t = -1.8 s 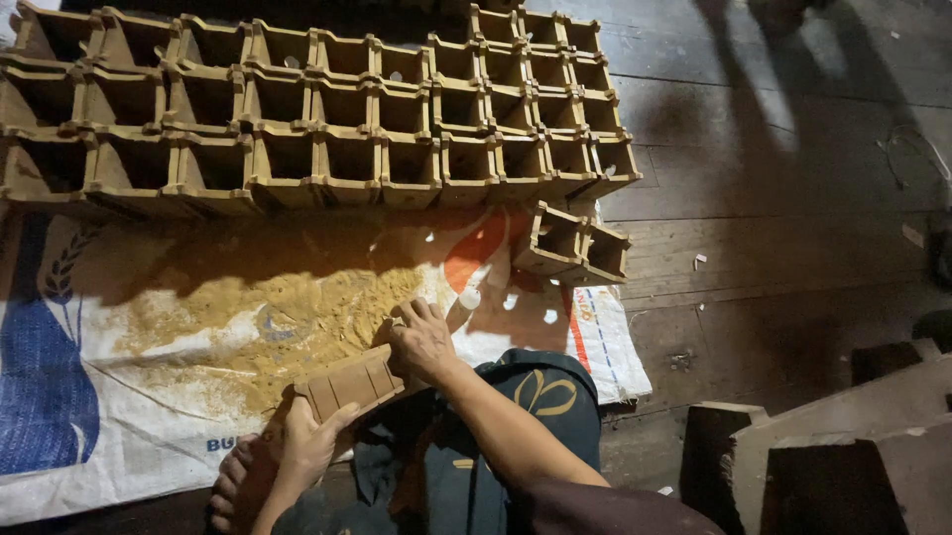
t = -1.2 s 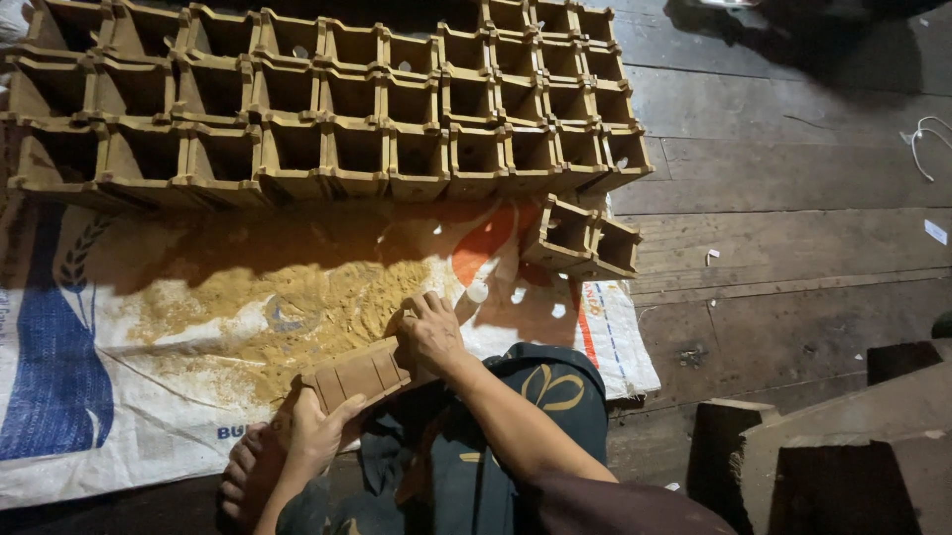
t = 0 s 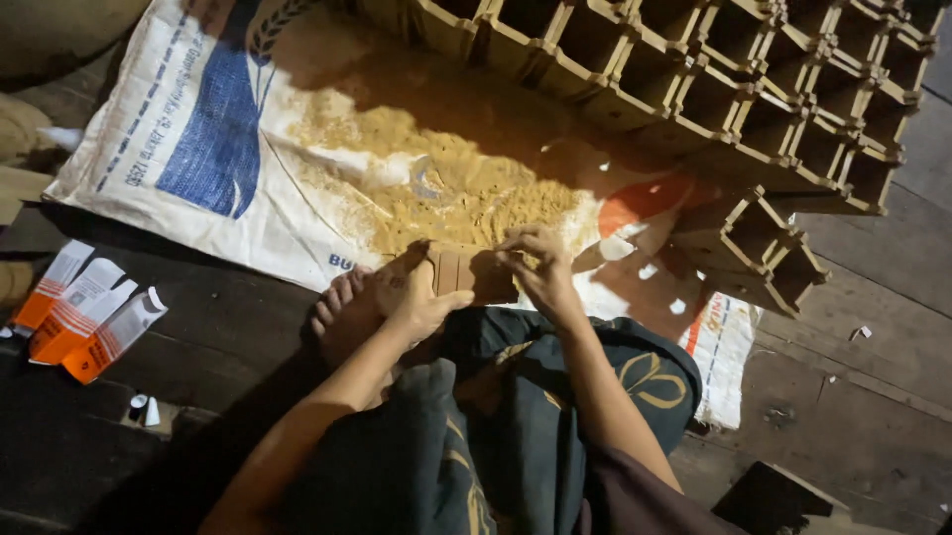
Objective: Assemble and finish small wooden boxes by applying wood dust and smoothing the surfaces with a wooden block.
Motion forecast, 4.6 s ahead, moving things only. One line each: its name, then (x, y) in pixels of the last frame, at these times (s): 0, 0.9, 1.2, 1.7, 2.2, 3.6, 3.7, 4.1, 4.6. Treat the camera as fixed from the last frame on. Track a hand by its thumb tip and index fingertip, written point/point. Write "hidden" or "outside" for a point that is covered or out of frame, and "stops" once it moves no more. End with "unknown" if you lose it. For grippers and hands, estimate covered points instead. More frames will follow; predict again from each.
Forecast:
right hand: (494, 257)/(499, 251) (517, 251)/(529, 243) (483, 236)/(485, 233) (466, 227)/(465, 216) (524, 259)/(533, 245) (522, 241)/(526, 242) (494, 258)/(501, 246) (507, 234)/(508, 229) (484, 265)/(495, 232)

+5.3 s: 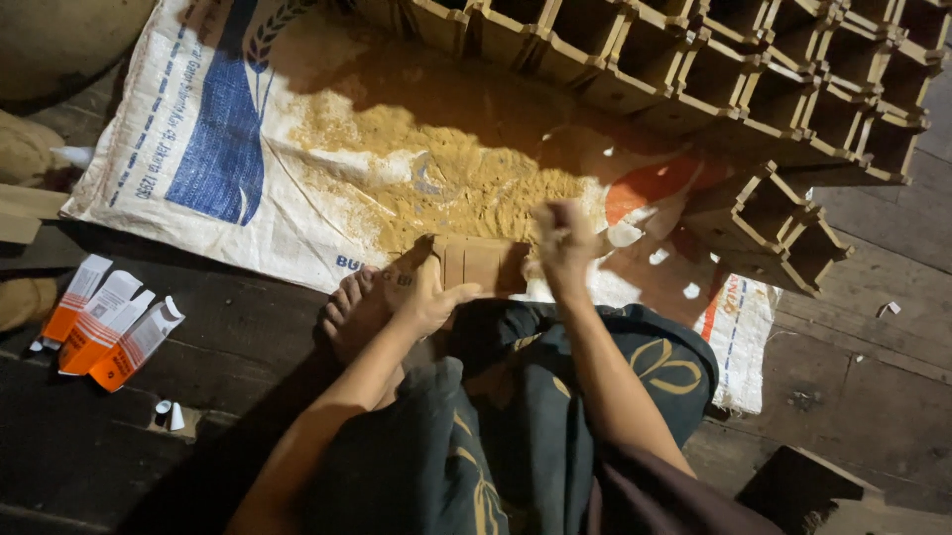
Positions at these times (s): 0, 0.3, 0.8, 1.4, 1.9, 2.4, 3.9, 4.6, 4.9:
small white glue bottle: (623, 235) (623, 235) (618, 227) (477, 222) (494, 268) (465, 272) (460, 272) (476, 272) (482, 271)
left hand: (471, 291)/(447, 282) (469, 289)/(447, 279) (493, 279)/(474, 268) (458, 309)/(449, 302) (499, 305)/(476, 285) (496, 289)/(473, 282) (492, 298)/(477, 274) stops
right hand: (543, 207)/(539, 204) (643, 242)/(671, 242) (608, 222)/(612, 221) (472, 233)/(479, 218) (488, 279)/(499, 257) (468, 279)/(474, 264) (460, 278)/(468, 266) (480, 278)/(484, 266) (487, 276)/(491, 268)

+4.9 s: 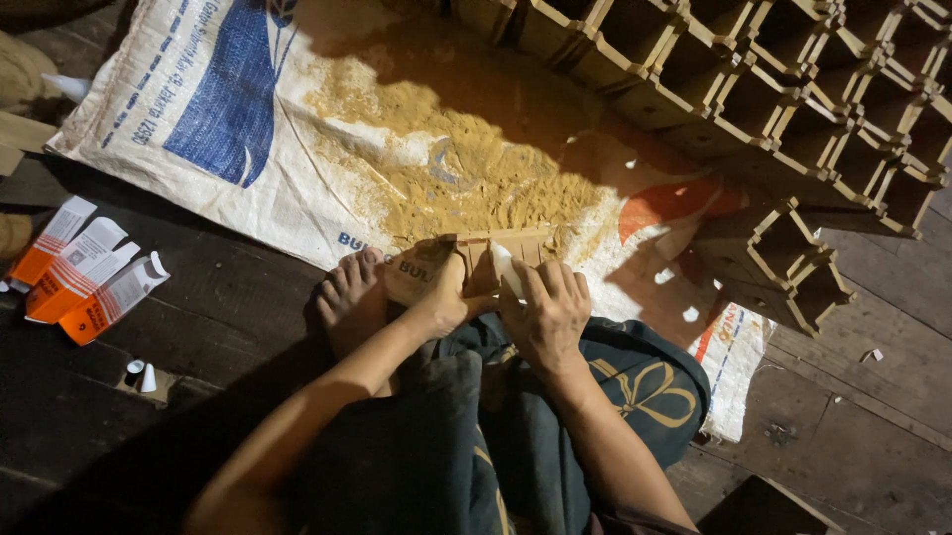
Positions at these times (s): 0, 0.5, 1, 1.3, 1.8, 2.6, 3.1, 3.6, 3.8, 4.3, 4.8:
small grooved wooden box: (500, 256) (497, 258) (495, 260) (496, 261) (495, 261) (495, 261) (460, 224) (377, 143) (373, 146) (320, 147) (265, 156)
small white glue bottle: (507, 269) (518, 268) (527, 268) (535, 267) (545, 268) (556, 265) (625, 235) (636, 245) (637, 256) (658, 264) (658, 264)
white printed woven sack: (442, 166) (442, 166) (442, 166) (442, 166) (442, 166) (442, 166) (442, 166) (442, 166) (442, 166) (442, 166) (465, 174)
left hand: (510, 299)/(491, 277) (487, 302)/(477, 276) (489, 303)/(478, 273) (490, 305)/(478, 274) (484, 303)/(475, 271) (482, 302)/(473, 263) (464, 253)/(453, 228) (393, 201)/(376, 159) (389, 199)/(380, 175) (348, 188)/(316, 166) (306, 207)/(256, 168)
right hand: (509, 274)/(516, 267) (527, 273)/(525, 263) (535, 273)/(536, 264) (543, 271)/(542, 265) (545, 272)/(547, 264) (556, 270)/(561, 263) (604, 240)/(620, 231) (607, 249)/(630, 250) (612, 254)/(633, 264) (631, 246)/(664, 241) (425, 329)/(415, 275)

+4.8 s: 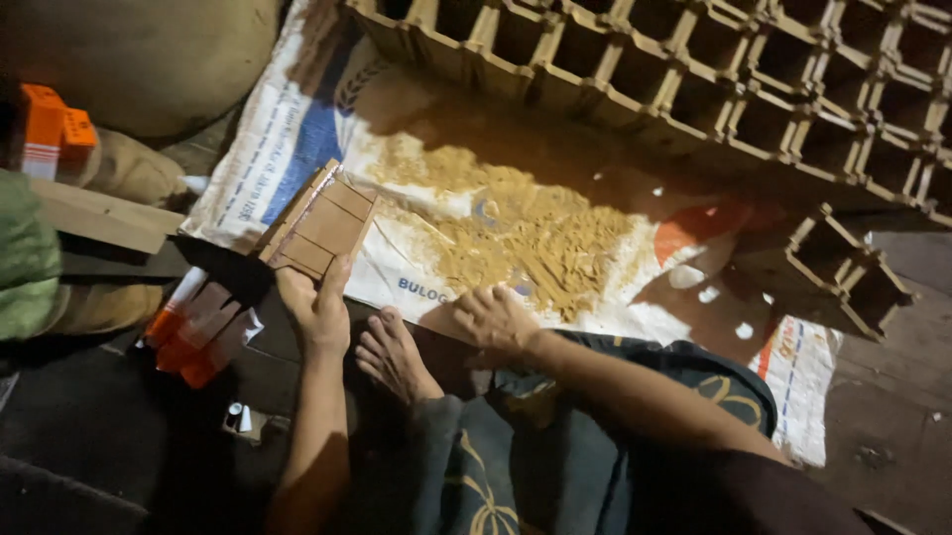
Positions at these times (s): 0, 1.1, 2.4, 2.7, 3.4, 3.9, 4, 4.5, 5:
small grooved wooden box: (320, 223) (249, 210) (462, 255) (482, 263) (484, 257) stops
white printed woven sack: (491, 220) (494, 190) (479, 236) stops
left hand: (354, 262)/(313, 234) (289, 266)/(231, 244) (473, 294)/(450, 254) (485, 314)/(458, 275) (483, 302)/(458, 276) (491, 300)/(467, 278) (487, 299)/(465, 277) (495, 293)/(459, 254) (487, 294)/(454, 262)
right hand: (467, 368)/(454, 317) (566, 292)/(560, 289) (576, 273)/(583, 236) (551, 276)/(554, 269) (522, 286)/(521, 278) (525, 282)/(536, 269) (529, 280)/(539, 267) (558, 274)/(558, 270) (535, 270)/(537, 272)

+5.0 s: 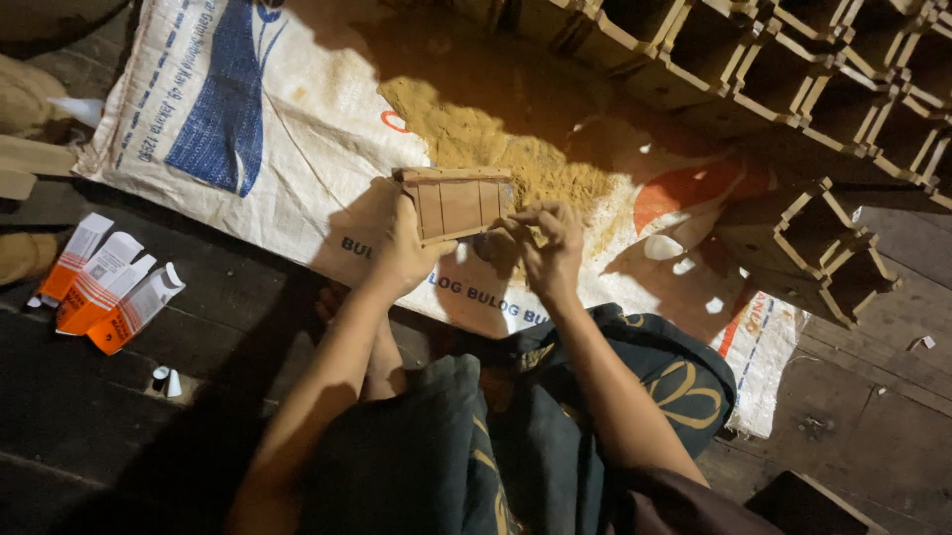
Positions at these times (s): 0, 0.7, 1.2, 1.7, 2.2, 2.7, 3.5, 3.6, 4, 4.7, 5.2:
left hand: (456, 247)/(420, 209) (461, 242)/(422, 193) (459, 244)/(420, 199) (456, 247)/(420, 194) (459, 241)/(433, 191) (455, 240)/(436, 189) (463, 242)/(438, 203) (462, 240)/(439, 201) (450, 237)/(442, 207) (437, 243)/(435, 197) (454, 243)/(433, 195)
right hand: (511, 223)/(514, 226) (454, 258)/(471, 214) (466, 256)/(473, 215) (525, 232)/(534, 240) (479, 217)/(479, 225) (453, 258)/(454, 226) (533, 226)/(534, 236) (521, 223)/(527, 229) (442, 251)/(434, 238) (439, 283)/(428, 245) (456, 257)/(469, 208)

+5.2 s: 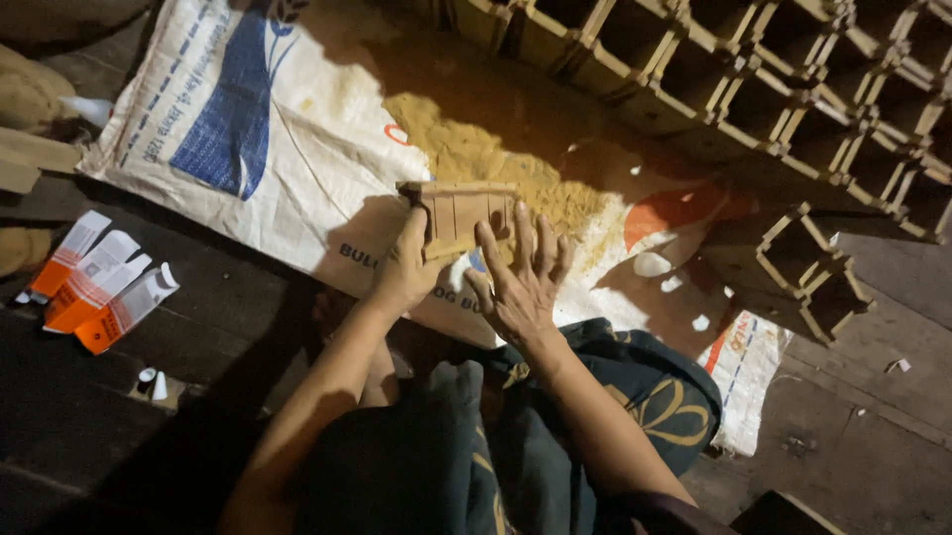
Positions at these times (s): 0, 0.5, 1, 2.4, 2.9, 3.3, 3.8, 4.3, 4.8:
left hand: (460, 255)/(442, 207) (462, 252)/(438, 200) (441, 252)/(430, 211) (463, 257)/(441, 236) (461, 256)/(437, 233) (467, 256)/(441, 236) (464, 252)/(437, 231) (462, 256)/(440, 236) (462, 257)/(440, 239)
right hand: (463, 269)/(478, 221) (487, 261)/(506, 218) (454, 277)/(448, 239) (510, 239)/(524, 226) (545, 252)/(542, 233) (523, 235)/(527, 236) (539, 257)/(544, 245) (501, 245)/(522, 228) (502, 236)/(521, 217)

